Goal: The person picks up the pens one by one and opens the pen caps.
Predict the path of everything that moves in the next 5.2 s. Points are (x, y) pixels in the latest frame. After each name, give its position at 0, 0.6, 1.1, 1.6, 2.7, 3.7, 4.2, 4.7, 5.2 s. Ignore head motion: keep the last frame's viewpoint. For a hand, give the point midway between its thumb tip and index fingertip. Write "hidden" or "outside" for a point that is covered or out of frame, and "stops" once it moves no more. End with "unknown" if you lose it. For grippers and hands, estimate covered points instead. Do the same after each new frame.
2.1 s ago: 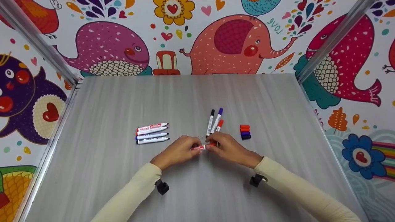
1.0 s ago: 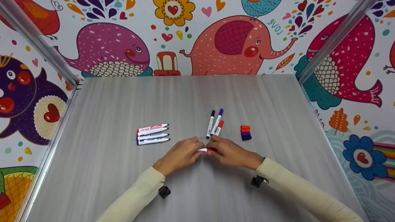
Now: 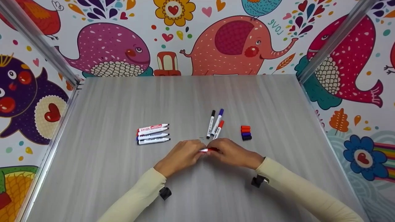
white marker with red label: (203, 150) (203, 150) (203, 152) (203, 154) (202, 157) (178, 149) (170, 151) (164, 153) (160, 150)
red marker cap: (212, 149) (211, 150) (210, 152) (210, 154) hidden (233, 141) (236, 143) (239, 145) (244, 144)
left hand: (205, 156) (206, 155) (206, 157) (206, 157) (206, 159) (181, 153) (172, 155) (166, 157) (161, 154)
right hand: (205, 157) (207, 156) (207, 157) (207, 159) (208, 161) (227, 147) (233, 149) (237, 152) (241, 150)

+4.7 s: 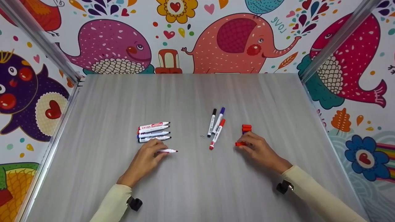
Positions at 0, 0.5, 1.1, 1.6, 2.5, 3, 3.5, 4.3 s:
white marker with red label: (165, 151) (161, 148) (161, 146) (161, 145) (162, 143) (149, 142) stops
red marker cap: (240, 144) (245, 143) (249, 142) (250, 142) (247, 141) (246, 142) hidden hidden
left hand: (167, 155) (162, 152) (161, 150) (162, 150) (163, 148) (171, 146) (180, 145) (196, 148)
right hand: (238, 151) (242, 149) (246, 147) (247, 146) (248, 142) (243, 139) (236, 135) (228, 130)

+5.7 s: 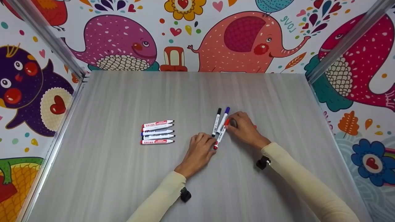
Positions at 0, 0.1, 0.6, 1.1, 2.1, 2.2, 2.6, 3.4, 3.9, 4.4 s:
white marker with red end: (222, 134) (222, 135) (222, 135) (223, 138) (220, 150) (219, 150) (218, 151) (213, 151) (210, 150) (213, 153)
red marker cap: (227, 122) (227, 122) (226, 123) (229, 124) (225, 132) (224, 132) (224, 135) (224, 141) (222, 145) (225, 152)
left hand: (216, 148) (217, 149) (219, 148) (219, 152) (219, 160) (218, 159) (218, 159) (215, 154) stops
right hand: (226, 126) (226, 126) (226, 126) (226, 129) (223, 136) (222, 137) (221, 138) (221, 143) (218, 149) (224, 157)

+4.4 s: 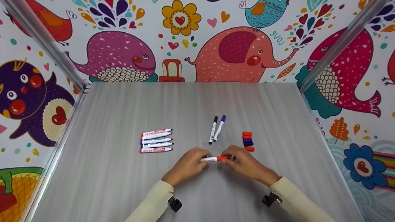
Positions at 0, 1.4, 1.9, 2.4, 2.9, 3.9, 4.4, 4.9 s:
white marker with red end: (210, 159) (208, 155) (211, 154) (212, 153) (212, 154) (196, 153) (185, 154) (171, 156)
red marker cap: (222, 158) (218, 155) (220, 154) (220, 154) (219, 154) (234, 148) (240, 150) (246, 154)
left hand: (212, 163) (213, 160) (215, 161) (215, 161) (215, 161) (201, 158) (188, 159) (173, 161)
right hand: (221, 163) (213, 160) (216, 160) (216, 159) (216, 160) (229, 155) (238, 155) (244, 160)

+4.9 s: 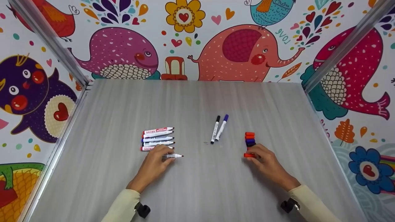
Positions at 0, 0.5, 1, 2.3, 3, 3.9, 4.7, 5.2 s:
white marker with red end: (172, 155) (165, 155) (164, 155) (156, 153) stops
white marker with purple cap: (222, 128) (222, 128) (222, 128) (222, 128) (222, 128) (222, 128) (220, 132) (220, 137)
left hand: (174, 160) (168, 159) (165, 159) (184, 153) (202, 150) (216, 143) (218, 143) (218, 146)
right hand: (246, 160) (248, 160) (251, 160) (245, 147) (230, 136) (225, 124) (221, 128) (220, 130)

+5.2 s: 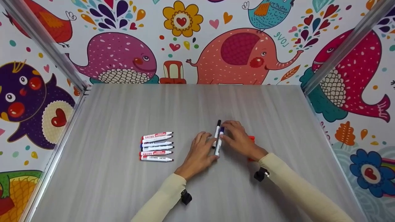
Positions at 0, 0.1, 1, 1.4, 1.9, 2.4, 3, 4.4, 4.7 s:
white marker with purple cap: (219, 142) (219, 143) (215, 153) (212, 157) (209, 162) (207, 163) (213, 156) stops
left hand: (218, 151) (218, 151) (215, 160) (214, 163) (213, 164) (212, 165) (213, 163) stops
right hand: (220, 134) (219, 135) (214, 142) (213, 147) (214, 152) (216, 156) (218, 160) (215, 164) (215, 165)

